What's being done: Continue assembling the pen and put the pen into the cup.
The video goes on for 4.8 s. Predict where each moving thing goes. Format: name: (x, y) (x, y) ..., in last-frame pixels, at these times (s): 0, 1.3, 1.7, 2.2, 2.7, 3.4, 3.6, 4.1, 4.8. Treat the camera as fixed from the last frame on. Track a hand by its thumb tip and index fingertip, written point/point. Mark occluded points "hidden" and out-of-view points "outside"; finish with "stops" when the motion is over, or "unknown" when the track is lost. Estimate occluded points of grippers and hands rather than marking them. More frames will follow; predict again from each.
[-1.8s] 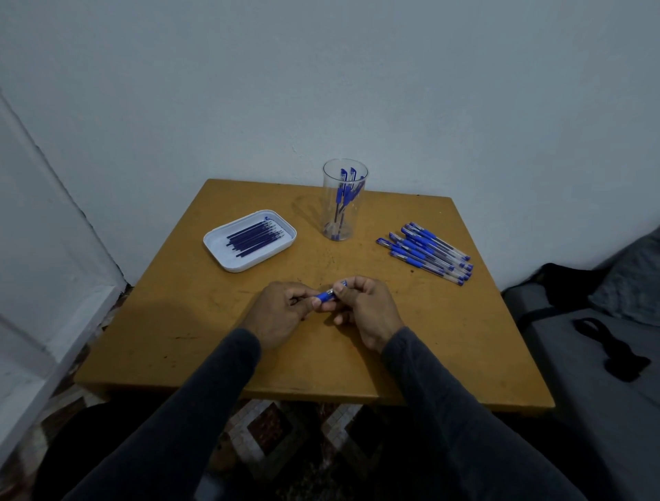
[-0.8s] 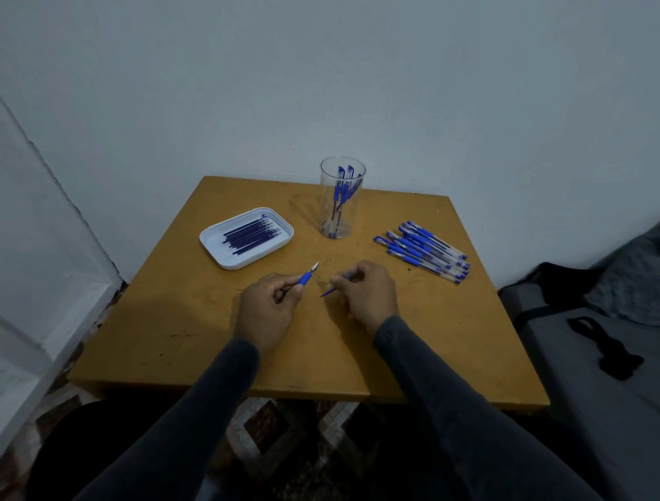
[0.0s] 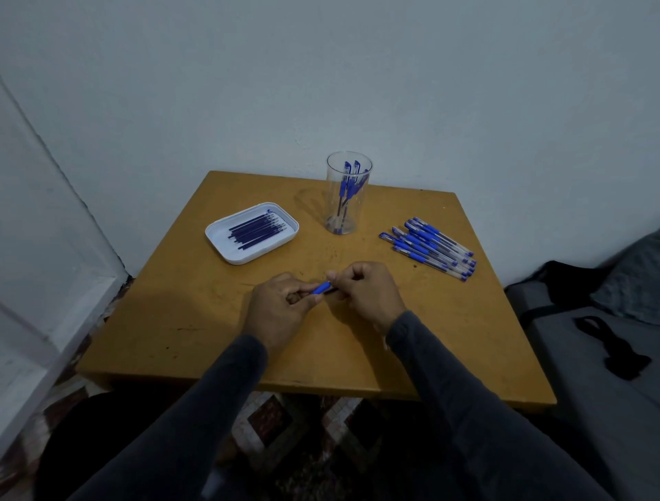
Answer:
blue grip pen: (311, 292) (310, 292) (305, 285) (307, 284) (310, 284) (313, 287) (314, 287) (314, 287) (199, 251)
blue ink refill: hidden (336, 274) (327, 268) (329, 264) (339, 261) (395, 290) (385, 302) (383, 295) hidden
left hand: (318, 295)/(319, 280) (315, 291)/(318, 283) (310, 285)/(311, 275) (312, 285)/(313, 273) (313, 284)/(317, 273) (317, 288)/(320, 275) (317, 289)/(320, 277) (316, 288)/(320, 276) (203, 248)/(206, 244)
right hand: (331, 271)/(336, 286) (342, 275)/(336, 272) (331, 291)/(331, 286) (332, 283)/(332, 281) (361, 248)/(350, 252) (391, 292)/(387, 299) (388, 294)/(388, 304) (373, 295)/(385, 295) (267, 236)/(258, 235)

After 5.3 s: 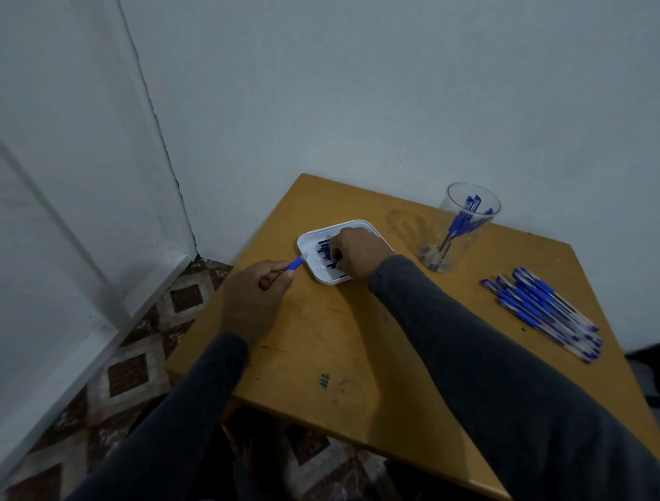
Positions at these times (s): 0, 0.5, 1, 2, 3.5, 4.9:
blue grip pen: (285, 270) (286, 271) (329, 279) (415, 339) (412, 339) (417, 345)
small metal pen tip: (429, 346) (429, 346) (429, 346) hidden (443, 328) (449, 341)
blue ink refill: hidden hidden (374, 266) (498, 312) (442, 329) hidden
blue ink refill: hidden hidden (382, 281) (362, 268) stops
left hand: (289, 268)/(289, 260) (290, 269)/(291, 261) (333, 282)/(334, 270) (418, 344)/(423, 331) (416, 344)/(420, 329) (420, 349)/(427, 336)
right hand: (339, 262)/(335, 253) (342, 263)/(338, 257) (391, 269)/(376, 267) (491, 311)/(480, 319) (443, 334)/(439, 331) (454, 322)/(452, 349)

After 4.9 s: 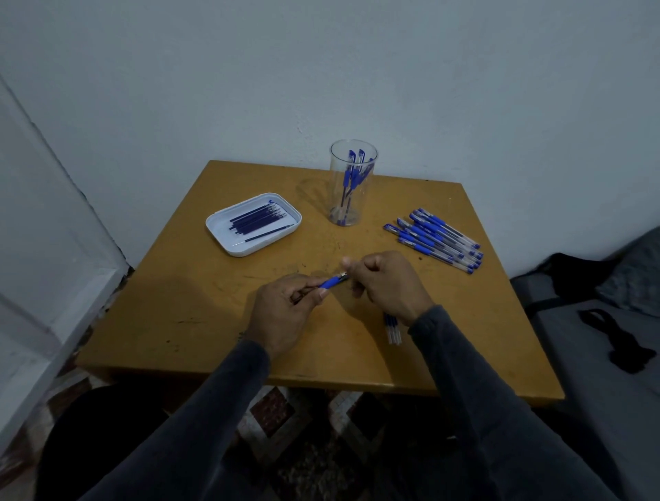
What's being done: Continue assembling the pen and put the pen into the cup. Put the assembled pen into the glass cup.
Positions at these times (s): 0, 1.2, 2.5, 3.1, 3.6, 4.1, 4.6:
blue grip pen: (319, 286) (309, 276) (316, 286) (320, 287) (385, 165) (369, 135) (349, 180)
blue pen cap: hidden (338, 275) (347, 270) (346, 270) (421, 146) (390, 116) hidden
small metal pen tip: (343, 276) (330, 257) hidden hidden hidden hidden hidden
left hand: (322, 289)/(327, 277) (309, 280)/(311, 264) (317, 288)/(322, 273) (320, 289)/(324, 276) (328, 265)/(327, 247) (338, 253)/(333, 234) (337, 252)/(333, 231)
right hand: (343, 258)/(349, 283) (340, 272)/(337, 268) (346, 271)/(350, 263) (340, 271)/(348, 260) (410, 150)/(424, 130) (383, 122)/(387, 106) (352, 145)/(353, 147)

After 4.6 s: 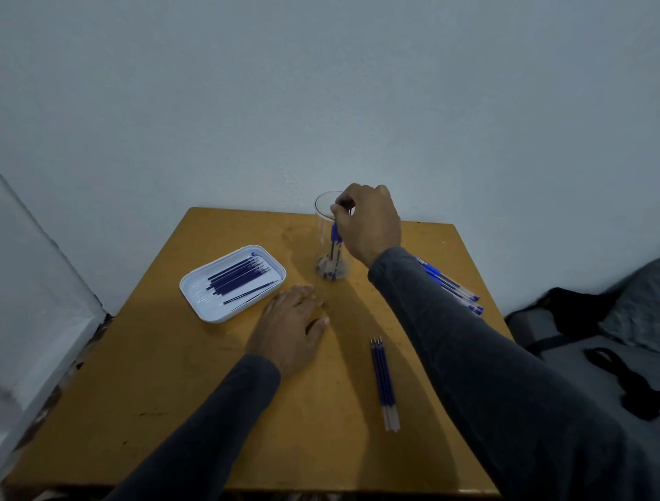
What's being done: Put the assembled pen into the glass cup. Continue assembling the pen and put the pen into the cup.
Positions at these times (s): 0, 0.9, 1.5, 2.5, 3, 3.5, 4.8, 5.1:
blue grip pen: hidden (424, 310) (401, 295) (304, 360) (303, 363) (289, 349) (301, 363) (301, 365)
blue pen cap: hidden (399, 298) (380, 282) (330, 347) (328, 352) (340, 338) hidden hidden
small metal pen tip: hidden hidden hidden hidden hidden (308, 331) (326, 351) (325, 350)
left hand: (325, 314)/(320, 289) (326, 317)/(321, 297) (322, 322)/(319, 307) (303, 361)/(309, 359) (304, 361)/(313, 360) (293, 344)/(301, 340) (303, 367)/(307, 355) (304, 368)/(307, 355)
right hand: (337, 201)/(339, 203) (410, 300)/(409, 289) (382, 285)/(382, 266) (322, 340)/(321, 341) (324, 346)/(321, 344) (340, 326)/(338, 323) (329, 345)/(325, 347) (323, 341)/(328, 351)

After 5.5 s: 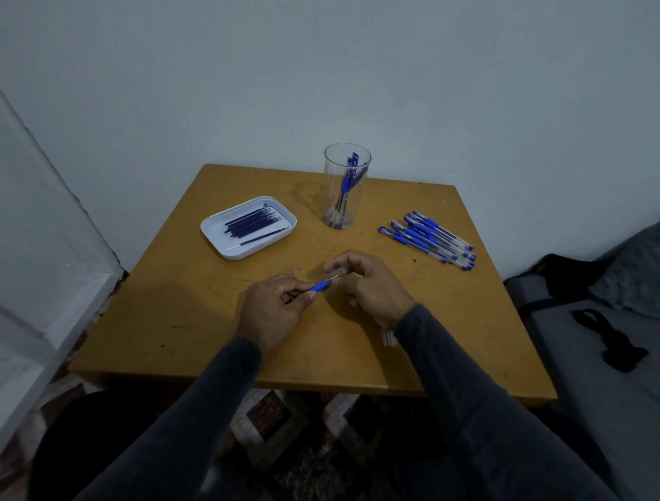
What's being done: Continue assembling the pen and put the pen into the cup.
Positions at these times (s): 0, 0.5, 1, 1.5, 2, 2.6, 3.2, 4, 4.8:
blue grip pen: (310, 291) (311, 290) (305, 285) (307, 284) (307, 281) (310, 285) (310, 286) (224, 251) (174, 256)
small metal pen tip: (334, 277) (334, 276) (334, 281) (333, 286) stops
blue ink refill: hidden hidden (327, 266) (330, 268) (332, 256) (398, 289) (385, 291) stops
left hand: (313, 293)/(315, 282) (312, 292)/(315, 281) (307, 287)/(308, 275) (308, 285)/(310, 273) (309, 283)/(309, 269) (312, 286)/(314, 273) (312, 288)/(313, 274) (222, 250)/(226, 247) (174, 253)/(175, 250)
right hand: (335, 278)/(327, 272) (335, 270)/(332, 276) (330, 282)/(331, 281) (334, 271)/(330, 270) (348, 243)/(341, 248) (394, 274)/(394, 286) (365, 284)/(386, 289) (287, 239)/(283, 240) (234, 236)/(223, 226)

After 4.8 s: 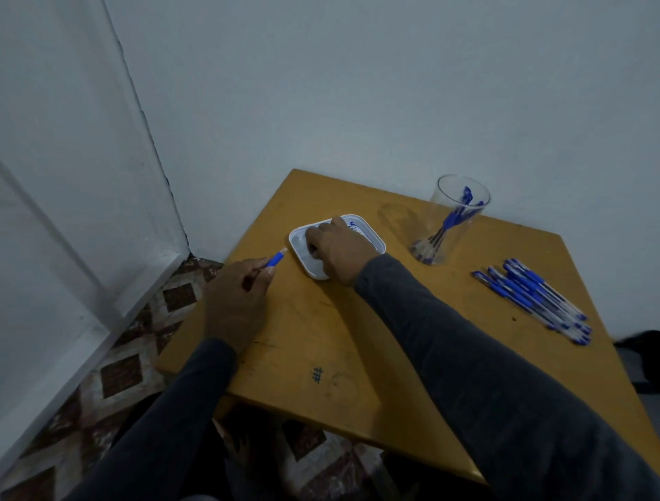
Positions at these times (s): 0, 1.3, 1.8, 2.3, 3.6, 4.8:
blue grip pen: (265, 267) (407, 323) (406, 326) (407, 326) (408, 331) (407, 336)
small metal pen tip: (429, 343) (429, 343) (430, 343) (431, 342) (449, 327) (444, 334)
blue ink refill: hidden (503, 301) (467, 311) (441, 316) hidden hidden
left hand: (266, 265)/(265, 260) (411, 326)/(414, 314) (409, 327)/(412, 314) (408, 327)/(413, 313) (411, 331)/(415, 319) (413, 338)/(418, 326)
right hand: (323, 254)/(312, 242) (467, 305)/(461, 304) (465, 296)/(460, 307) (431, 335)/(425, 327) (445, 307)/(441, 319) (436, 324)/(437, 332)

